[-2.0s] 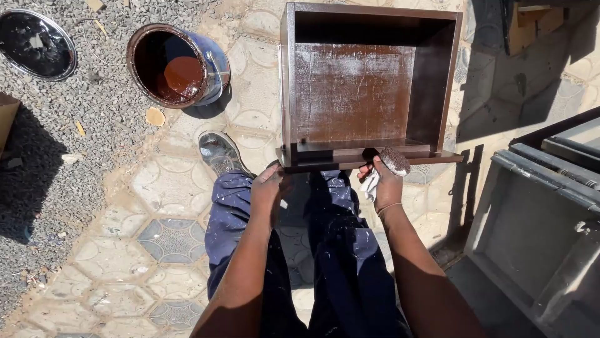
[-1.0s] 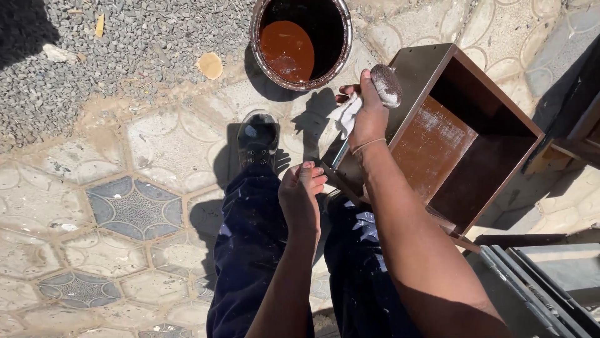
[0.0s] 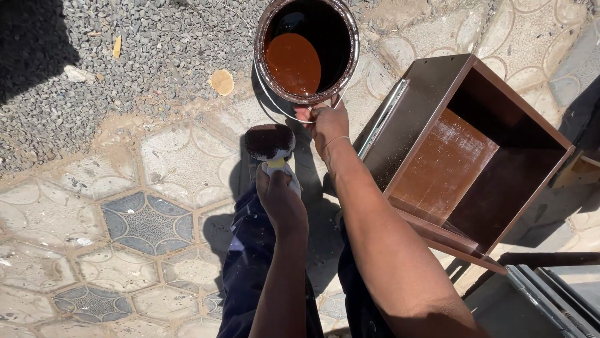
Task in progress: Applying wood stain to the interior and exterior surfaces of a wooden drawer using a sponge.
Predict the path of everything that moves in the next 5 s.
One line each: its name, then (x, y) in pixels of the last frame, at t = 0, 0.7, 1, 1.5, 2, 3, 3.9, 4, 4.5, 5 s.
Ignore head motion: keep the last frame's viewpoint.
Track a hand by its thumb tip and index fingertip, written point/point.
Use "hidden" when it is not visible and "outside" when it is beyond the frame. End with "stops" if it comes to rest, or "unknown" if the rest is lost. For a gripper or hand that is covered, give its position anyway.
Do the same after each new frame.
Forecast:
stained sponge pad wrapped in white cloth: (271, 146) (253, 151) (252, 150) (263, 149) (306, 141) (355, 126) (326, 90) (326, 92) (330, 115) (325, 116)
open blue can of brown wood stain: (307, 51) (348, 78) (340, 92) (330, 90) (339, 100) stops
left hand: (285, 176)/(281, 172) (279, 175)/(269, 168) (280, 176)/(267, 165) (285, 175)/(278, 164) (321, 173)/(324, 167) (325, 169)/(323, 165) (316, 170)/(321, 161) (316, 170)/(319, 161) (318, 166)/(317, 162) (301, 159)/(297, 150)
right hand: (310, 116)/(326, 94) (362, 152)/(379, 107) (358, 160)/(371, 118) (354, 153)/(364, 113) (355, 151)/(350, 159) (355, 145)/(366, 121) (326, 93)/(335, 92) (324, 94)/(337, 94) (338, 108)/(336, 108) (331, 106)/(330, 108)

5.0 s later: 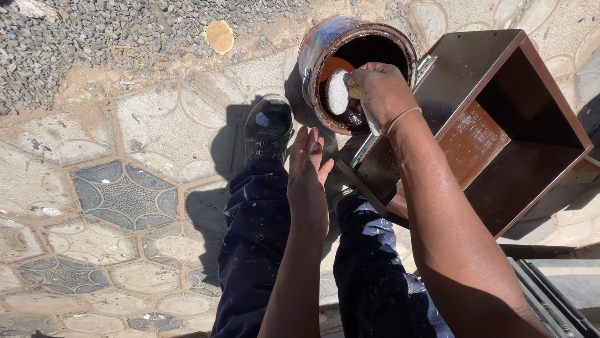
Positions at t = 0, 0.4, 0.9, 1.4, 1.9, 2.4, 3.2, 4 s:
stained sponge pad wrapped in white cloth: (341, 92) (333, 96) (353, 99) (339, 91) (340, 59) (344, 91) (340, 96) (344, 88)
left hand: (317, 144)/(307, 130) (290, 134)/(310, 125) (275, 143)/(308, 130) (281, 145)/(310, 132) (283, 147)/(311, 131) (282, 143)/(315, 128) (278, 142)/(309, 129) (276, 143)/(311, 128)
right hand: (350, 80)/(347, 83) (343, 85)/(340, 89) (360, 91)/(364, 94) (354, 85)/(346, 88) (348, 66)/(354, 53) (362, 81)/(352, 80) (347, 87)/(343, 90) (356, 86)/(349, 86)

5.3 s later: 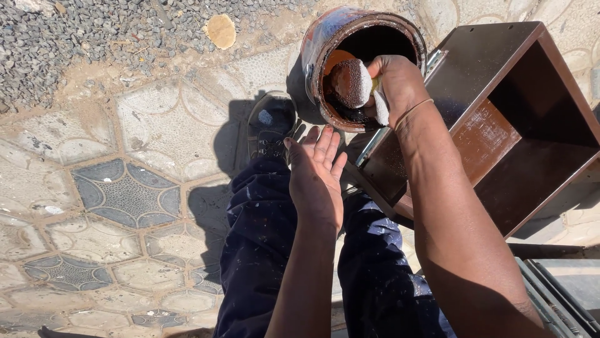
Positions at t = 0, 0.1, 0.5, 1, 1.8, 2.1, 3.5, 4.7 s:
stained sponge pad wrapped in white cloth: (353, 84) (349, 85) (351, 97) (359, 98) (516, 123) (466, 71) (447, 64) (431, 118)
left hand: (284, 143)/(318, 126) (284, 143)/(318, 127) (287, 145)/(318, 125) (289, 145)/(317, 128) (492, 159)/(489, 169) (495, 169)/(478, 154) (466, 155)/(461, 165) (460, 135)/(464, 172)
right hand: (370, 77)/(371, 76) (365, 81)/(357, 75) (363, 91)/(353, 91) (367, 88)/(373, 88) (525, 126)/(521, 117) (460, 87)/(468, 62) (449, 67)/(443, 72) (432, 132)/(423, 132)

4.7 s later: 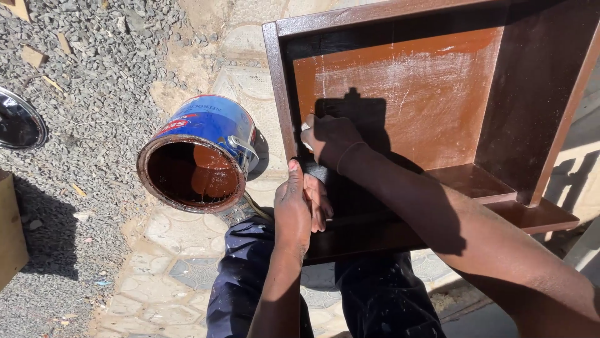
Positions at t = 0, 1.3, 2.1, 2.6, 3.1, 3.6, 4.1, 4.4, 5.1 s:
stained sponge pad wrapped in white cloth: (308, 130) (304, 104) (444, 26) (451, 37) (461, 83) (470, 125) (339, 99) (362, 144) (203, 136)
left hand: (290, 167)/(322, 196) (257, 176)/(300, 198) (324, 153)/(333, 149) (322, 148)/(340, 150) (370, 153)/(379, 156) (351, 151)/(358, 157) (282, 203)/(300, 197) (255, 248)/(273, 245) (185, 278)/(197, 256)
right hand: (316, 143)/(312, 145) (303, 125)/(303, 115) (452, 50)/(437, 47) (459, 38)/(473, 53) (481, 34)/(504, 29) (479, 119)/(475, 123) (346, 91)/(342, 92) (376, 130)/(348, 136) (208, 144)/(212, 131)

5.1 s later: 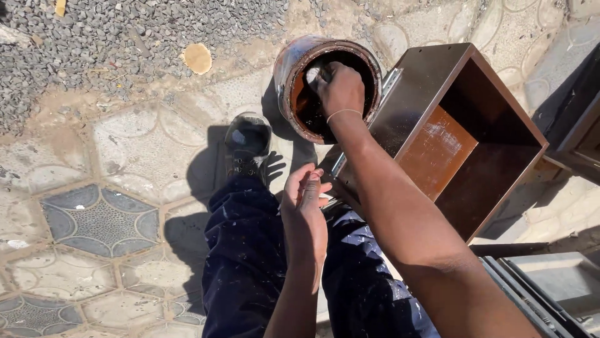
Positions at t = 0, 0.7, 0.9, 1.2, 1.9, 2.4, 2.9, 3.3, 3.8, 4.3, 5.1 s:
stained sponge pad wrapped in white cloth: (317, 75) (312, 108) (319, 115) (321, 111) (415, 166) (445, 153) (418, 131) (456, 160) (463, 158) (468, 144) (453, 155)
left hand: (316, 178)/(315, 166) (308, 176)/(309, 165) (311, 175)/(311, 166) (312, 176)/(315, 166) (366, 173)/(378, 182) (451, 184)/(445, 189) (430, 169)/(434, 180) (435, 160)/(432, 171) (435, 154)/(428, 162) (423, 145)/(431, 176) (420, 150)/(427, 179)
right hand: (318, 84)/(325, 78) (323, 101)/(319, 97) (323, 103)/(319, 104) (331, 95)/(321, 101) (427, 163)/(409, 147) (452, 154)/(453, 155) (424, 133)/(422, 126) (460, 165)/(460, 160) (466, 163)/(466, 159) (468, 151)/(474, 147) (459, 162)/(460, 155)

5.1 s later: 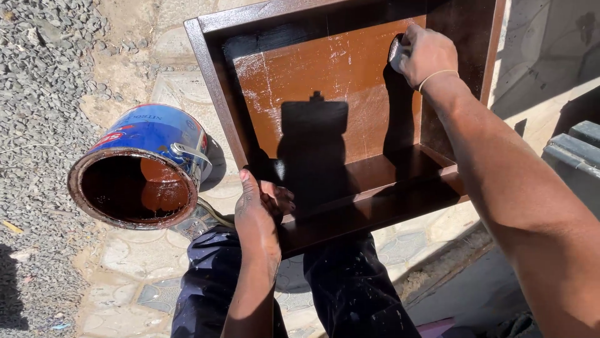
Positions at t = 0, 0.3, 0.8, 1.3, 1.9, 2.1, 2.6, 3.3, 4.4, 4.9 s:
stained sponge pad wrapped in white cloth: (397, 54) (369, 88) (393, 86) (283, 145) (123, 223) (110, 188) (134, 153) (140, 197) (131, 188) (153, 194)
left hand: (241, 173)/(282, 190) (234, 181)/(272, 207) (237, 191)/(272, 211) (203, 214)/(236, 224) (120, 273)/(154, 269) (98, 293)/(131, 289) (90, 308)/(114, 304) (86, 309)/(120, 296) (93, 305)/(127, 292) (99, 300)/(125, 292)
right hand: (409, 58)/(409, 44) (375, 85)/(377, 82) (397, 88)/(403, 82) (282, 133)/(284, 137) (126, 232)/(127, 203) (116, 199)/(109, 181) (141, 157)/(132, 136) (132, 186)/(138, 192) (121, 172)/(123, 181) (147, 183)/(149, 191)

